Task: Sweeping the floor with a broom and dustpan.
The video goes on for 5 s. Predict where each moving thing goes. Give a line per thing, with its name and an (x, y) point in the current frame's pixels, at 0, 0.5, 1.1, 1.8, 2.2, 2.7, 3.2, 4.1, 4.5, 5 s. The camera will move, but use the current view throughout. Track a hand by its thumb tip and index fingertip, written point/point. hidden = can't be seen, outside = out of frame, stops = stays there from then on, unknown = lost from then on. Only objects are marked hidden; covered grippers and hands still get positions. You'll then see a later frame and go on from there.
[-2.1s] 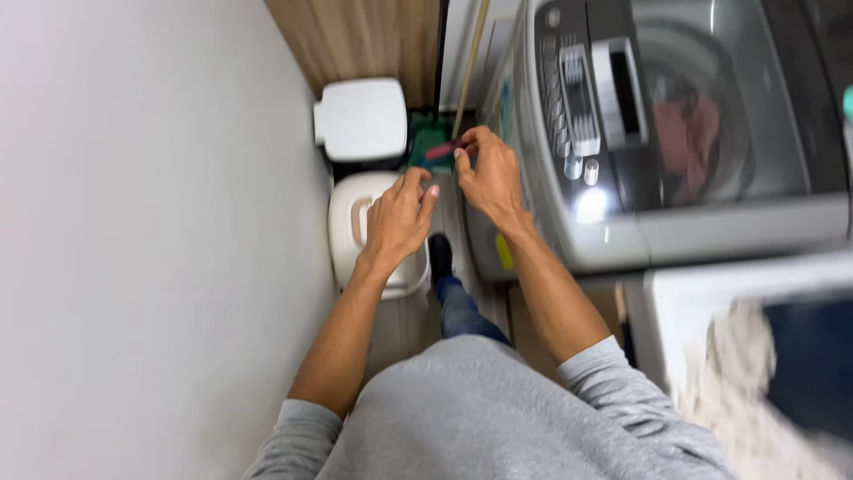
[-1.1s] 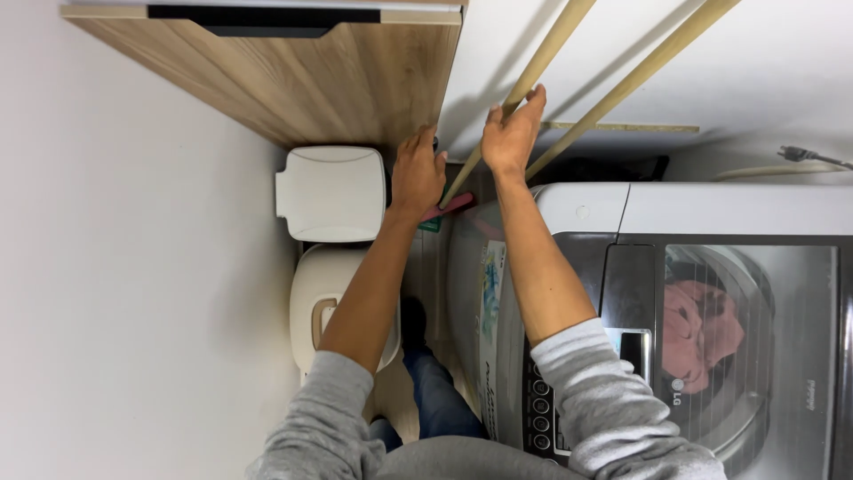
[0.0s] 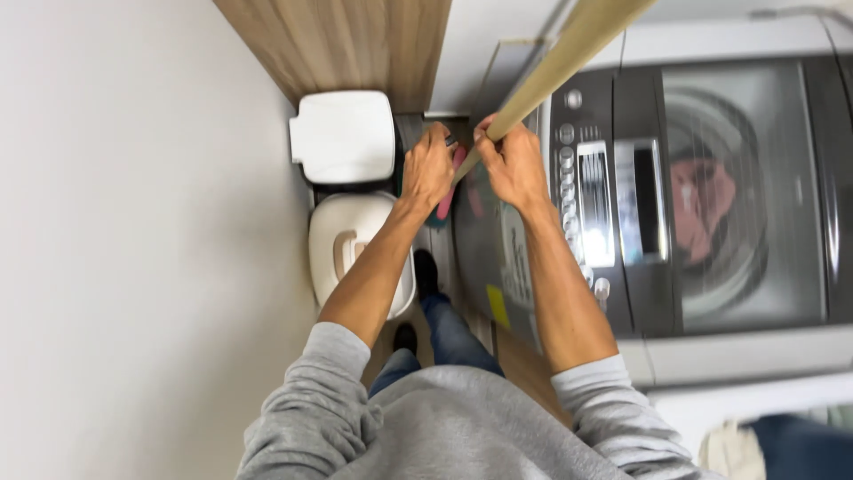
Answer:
wooden-handled broom with pink head: (504, 123) (515, 294) outside outside outside outside outside outside outside outside
green dustpan with black handle: (441, 180) (413, 206) (427, 297) (422, 453) outside outside outside outside outside outside
left hand: (455, 144)/(444, 136) (454, 252)/(443, 243) (478, 432)/(467, 437) outside outside outside outside outside outside outside
right hand: (480, 134)/(481, 132) (481, 295)/(486, 293) outside outside outside outside outside outside outside outside

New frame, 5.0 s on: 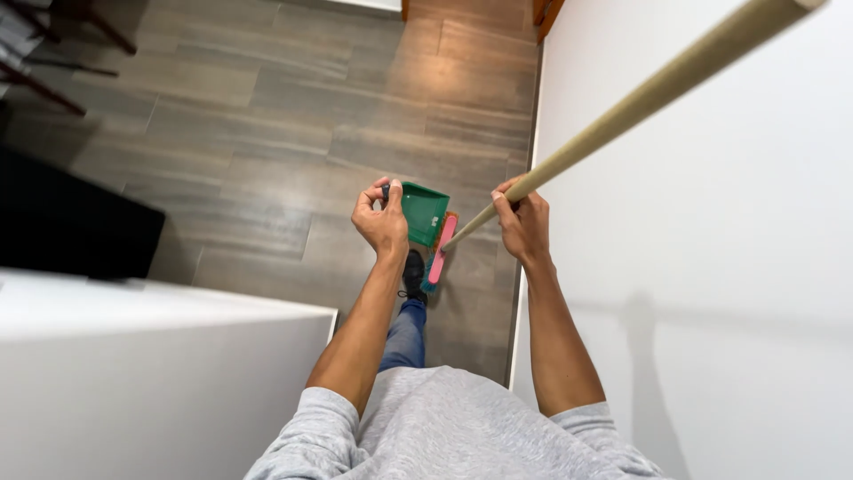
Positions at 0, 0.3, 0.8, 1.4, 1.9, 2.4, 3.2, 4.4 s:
wooden-handled broom with pink head: (528, 184) (526, 44) outside outside outside outside outside outside
green dustpan with black handle: (420, 212) (442, 88) outside outside outside outside outside hidden
left hand: (395, 181)/(390, 196) (419, 57)/(412, 66) outside outside outside outside outside outside
right hand: (496, 193)/(497, 195) (499, 52)/(500, 58) outside outside outside outside outside outside

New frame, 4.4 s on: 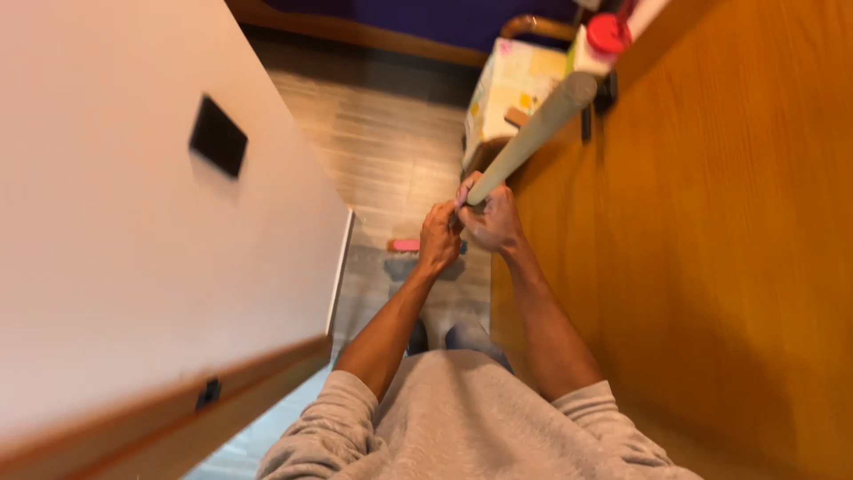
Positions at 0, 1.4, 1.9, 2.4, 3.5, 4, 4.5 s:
wooden-handled broom with pink head: (482, 189) outside outside outside (12, 86) (105, 86) (105, 86)
left hand: (462, 218)/(461, 197) outside outside outside outside (88, 38)/(76, 62) (116, 69)/(102, 92)
right hand: (463, 206)/(463, 201) outside outside outside outside outside (131, 59)/(128, 63)

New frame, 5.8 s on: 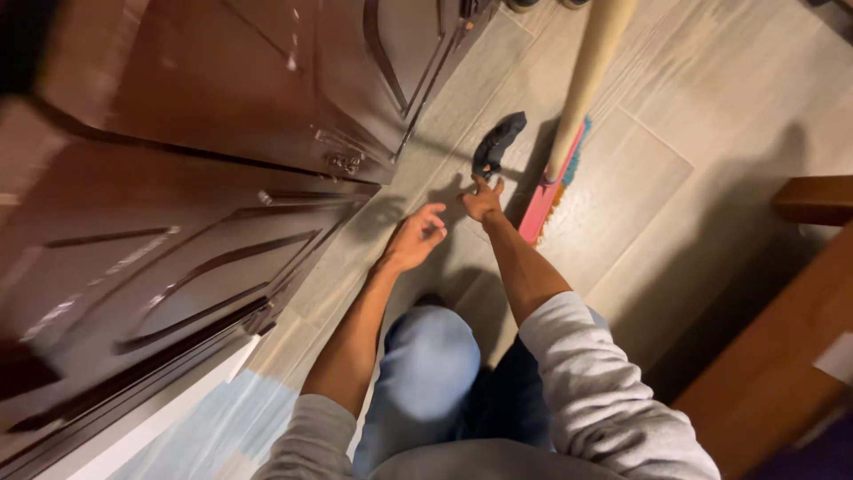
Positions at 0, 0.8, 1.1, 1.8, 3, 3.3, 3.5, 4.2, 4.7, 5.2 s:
dark sock: (497, 143) (488, 132) (484, 150) (526, 316) hidden hidden hidden hidden hidden hidden
left hand: (444, 233)/(445, 207) (456, 217)/(452, 195) (451, 219)/(446, 198) (479, 273)/(482, 242) unknown
right hand: (464, 197)/(468, 181) (454, 175)/(461, 150) (462, 183)/(471, 170) (513, 260)/(530, 226) unknown

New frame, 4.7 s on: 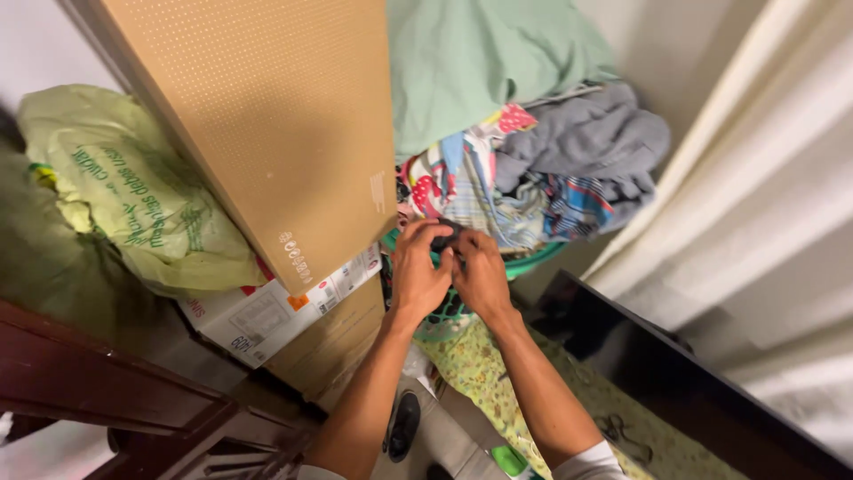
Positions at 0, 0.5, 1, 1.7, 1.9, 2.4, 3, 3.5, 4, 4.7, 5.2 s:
left hand: (446, 248)/(445, 229) (433, 257)/(431, 239) (349, 363)/(336, 346) outside outside outside outside outside outside outside outside
right hand: (450, 256)/(454, 246) (447, 258)/(453, 257) (360, 361)/(366, 353) outside outside outside outside outside outside outside outside

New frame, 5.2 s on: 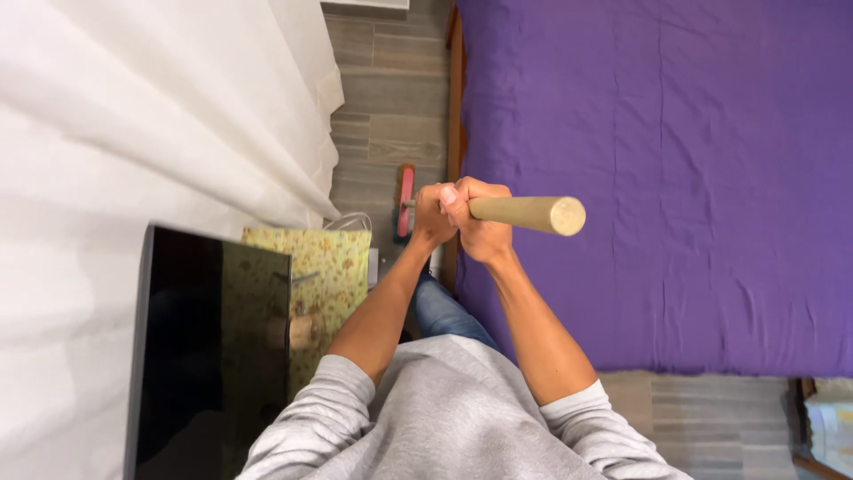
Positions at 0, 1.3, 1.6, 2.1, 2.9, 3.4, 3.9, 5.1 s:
wooden-handled broom with pink head: (460, 207) outside outside outside outside outside outside outside
left hand: (466, 198)/(452, 211) (445, 6)/(438, 13) outside outside outside outside outside outside
right hand: (446, 188)/(455, 214) outside outside outside outside outside outside outside

